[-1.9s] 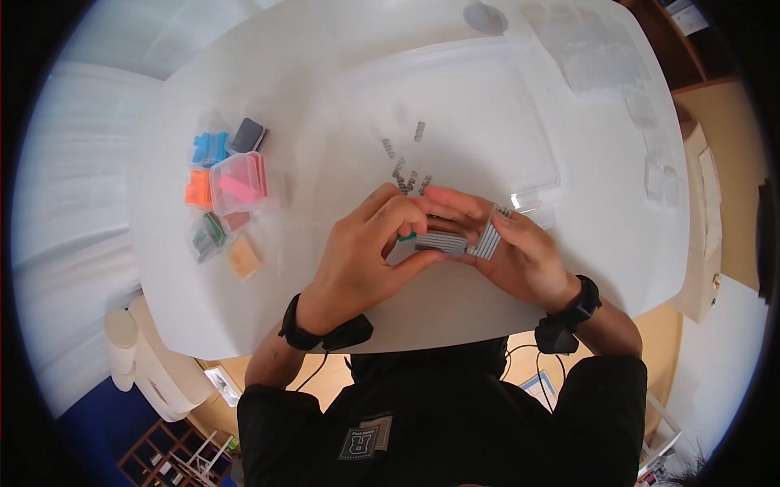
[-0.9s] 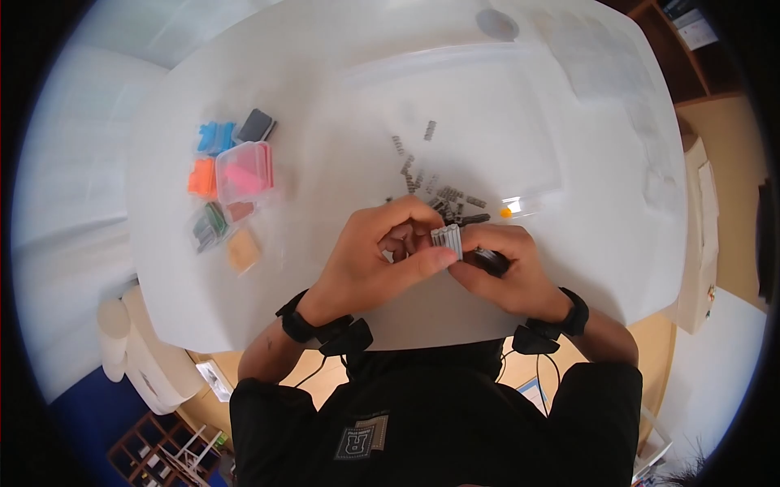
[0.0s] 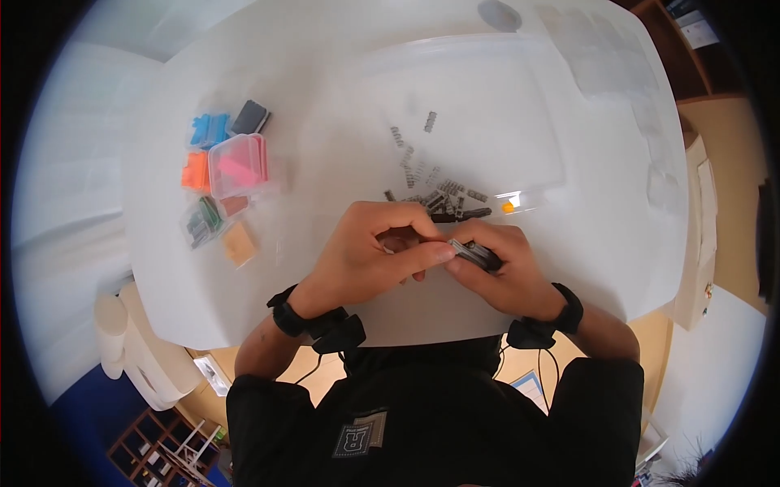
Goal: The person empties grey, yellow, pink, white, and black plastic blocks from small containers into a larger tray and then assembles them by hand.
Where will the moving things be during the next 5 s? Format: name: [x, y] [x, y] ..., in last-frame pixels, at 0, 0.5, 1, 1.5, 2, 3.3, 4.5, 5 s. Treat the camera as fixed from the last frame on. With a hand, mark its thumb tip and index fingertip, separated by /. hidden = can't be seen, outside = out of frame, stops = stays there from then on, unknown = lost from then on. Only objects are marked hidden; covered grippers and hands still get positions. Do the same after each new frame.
grey ridged block stack: [466, 251] [459, 245] [449, 244] [459, 234] [468, 249] [456, 229] [444, 229] [449, 225]
short grey block stack: [487, 259] [486, 257] [483, 258] [489, 244] hidden [487, 242] stops
left hand: [445, 248]/[433, 254] [443, 244]/[441, 251] [436, 232]/[436, 242] [445, 239]/[447, 229] [417, 204]/[419, 185] [431, 236]/[436, 213] [435, 239]/[434, 227] [440, 235]/[440, 225]
right hand: [448, 265]/[449, 250] [450, 262]/[455, 259] [449, 256]/[455, 255] [459, 238]/[458, 243] [467, 237]/[451, 233] [455, 248]/[452, 230] [450, 250]/[444, 235] [454, 244]/[451, 240]

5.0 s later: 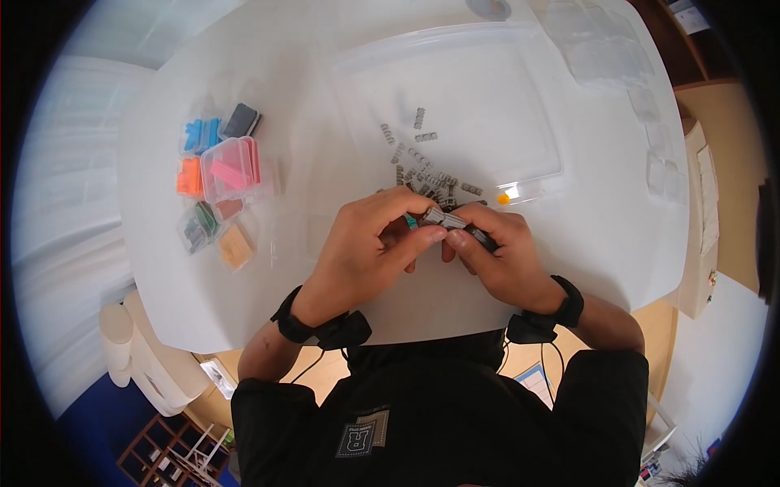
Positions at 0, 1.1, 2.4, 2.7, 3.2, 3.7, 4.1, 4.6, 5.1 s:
grey ridged block stack: [442, 219] [435, 229] [442, 228] [441, 231] [444, 227] [447, 232] [426, 217] [413, 208] [429, 220]
left hand: [433, 230]/[434, 219] [435, 245]/[437, 240] [424, 242]/[433, 224] [431, 246]/[434, 230] [432, 249]/[427, 239] [443, 256]/[429, 248] [430, 236]/[413, 240] [432, 216]/[408, 241] [428, 221]/[434, 197]
right hand: [449, 239]/[446, 234] [441, 258]/[455, 253] [446, 241]/[458, 240] [444, 249]/[452, 243] [448, 243]/[461, 242] [451, 240]/[463, 242] [461, 247]/[456, 253] [467, 219]/[450, 230] [445, 259]/[439, 241]

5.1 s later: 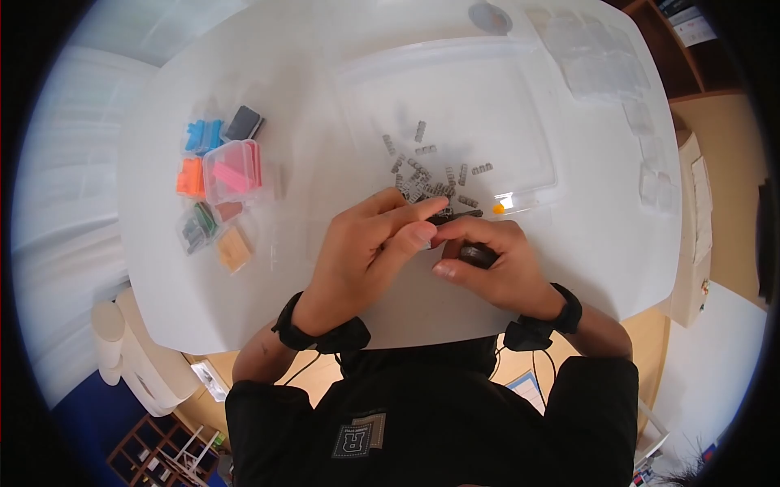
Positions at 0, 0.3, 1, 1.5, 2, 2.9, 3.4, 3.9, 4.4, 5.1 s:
small clear lidded container: [196, 229] [196, 229] [196, 229] [196, 229] [196, 229] [196, 229] [196, 229] [176, 260] [435, 269] [420, 279]
grey ridged block stack: [426, 227] [436, 235] [442, 235] [442, 239] [442, 243] hidden hidden hidden hidden hidden
short grey block stack: [477, 254] [480, 256] [484, 253] [481, 259] [484, 258] [483, 256] [482, 254] [478, 257] [478, 255] [459, 275]
bunch of long grey block stacks: hidden hidden hidden hidden hidden hidden hidden [177, 262] [435, 273] [421, 281]
left hand: [426, 228]/[431, 206] [445, 247]/[439, 230] [436, 245]/[424, 241] [440, 254]/[433, 245] [443, 254]/[427, 244] [409, 219]/[405, 192] [192, 251]/[178, 233] [196, 275]/[159, 241] [432, 307]/[443, 227] [421, 299]/[414, 240]
right hand: [440, 265]/[435, 248] [442, 260]/[438, 251] [449, 246]/[439, 251] [449, 256]/[443, 261] [453, 253]/[444, 256] [480, 226]/[461, 206] [457, 257]/[438, 266] [447, 262]/[440, 263] [445, 269]/[426, 259] [422, 310]/[422, 245]

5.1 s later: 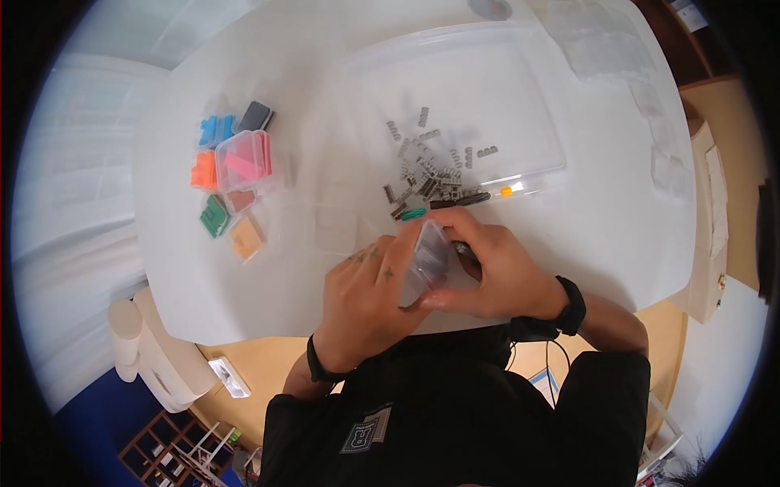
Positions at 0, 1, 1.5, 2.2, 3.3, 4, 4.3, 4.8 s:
small clear lidded container: [427, 262] [409, 263] [476, 249] [342, 271] [346, 201] stops
short grey block stack: [467, 257] [485, 241] hidden hidden hidden hidden hidden hidden
bunch of long grey block stacks: [428, 263] [405, 267] [443, 255] [497, 238] [509, 210] [513, 205] [512, 200] [488, 224]
left hand: [429, 283]/[418, 220] [424, 294]/[397, 227] [440, 292]/[442, 229] [380, 292]/[337, 235] [352, 251]/[350, 211] [419, 230]/[425, 211] [421, 222]/[424, 209] [427, 227]/[429, 204]
right hand: [429, 293]/[428, 227] [458, 246]/[449, 232] [458, 221]/[438, 249] [485, 185]/[488, 255] [526, 158]/[500, 197] [544, 147]/[500, 186] [541, 149]/[501, 191] [493, 175]/[467, 224]

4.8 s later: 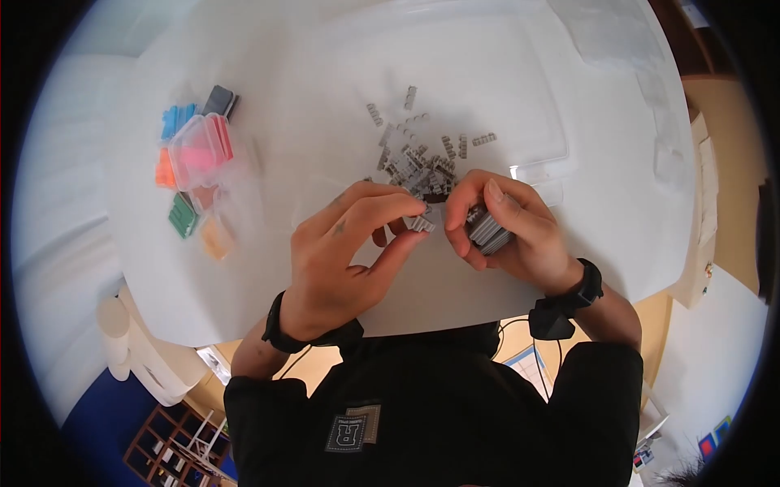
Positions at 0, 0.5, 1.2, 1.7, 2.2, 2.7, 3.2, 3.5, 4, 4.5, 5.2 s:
bunch of long grey block stacks: [487, 230] [493, 225] [487, 237] [478, 236] [452, 232] [445, 243] [450, 242] [450, 243] [446, 244] [446, 239] [438, 237]
small grey block piece: [419, 223] [422, 252] [443, 263] [432, 242] [410, 221] [424, 236] [416, 238] [422, 230] [416, 239] [405, 233] [362, 214]
left hand: [415, 229]/[418, 206] [414, 249]/[434, 233] [438, 262]/[458, 244] [420, 243]/[448, 224] [401, 232]/[421, 193] [404, 245]/[434, 219] [413, 256]/[423, 221] [412, 253]/[428, 221] [401, 245]/[421, 230] [401, 244]/[399, 221] [374, 225]/[359, 202]
right hand: [496, 173]/[462, 226] [516, 152]/[471, 209] [516, 157]/[450, 228] [473, 206]/[440, 221] [451, 239]/[422, 259] [438, 261]/[425, 256] [443, 258]/[443, 260] [442, 258]/[432, 259] [440, 261]/[428, 261] [441, 260]/[426, 258] [445, 255]/[421, 257]

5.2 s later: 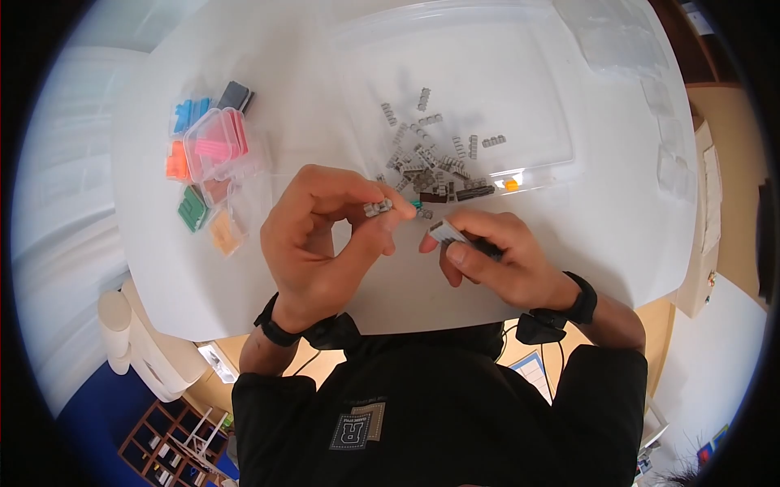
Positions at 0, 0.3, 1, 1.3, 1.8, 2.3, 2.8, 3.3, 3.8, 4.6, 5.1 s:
bunch of long grey block stacks: [448, 234] [468, 212] [468, 207] [474, 212] [484, 206] [487, 209] [485, 220] [462, 222] [462, 226] [470, 228] [481, 220]
small grey block piece: [378, 208] [392, 218] [414, 219] [418, 219] [437, 244] [455, 262] [471, 279] [444, 273] [445, 282] [459, 273] [453, 261]
narrow dark grey block stack: hidden [501, 256] [496, 258] [473, 293] stops
left hand: [388, 219]/[375, 195] [396, 224]/[380, 204] [408, 227]/[407, 208] [413, 227]/[411, 208] [425, 246]/[428, 232] [464, 286]/[477, 279] [462, 280]/[471, 269] [432, 284]/[434, 263] [429, 283]/[437, 270] [439, 275]/[445, 267] [437, 267]/[447, 256]
right hand: [455, 250]/[432, 253] [492, 189]/[431, 209] [531, 156]/[425, 194] [523, 166]/[429, 210] [530, 169]/[447, 193] [517, 165]/[479, 205] [527, 180]/[485, 206] [491, 210]/[449, 205] [500, 184]/[451, 205] [476, 225]/[448, 217] [467, 251]/[456, 206]

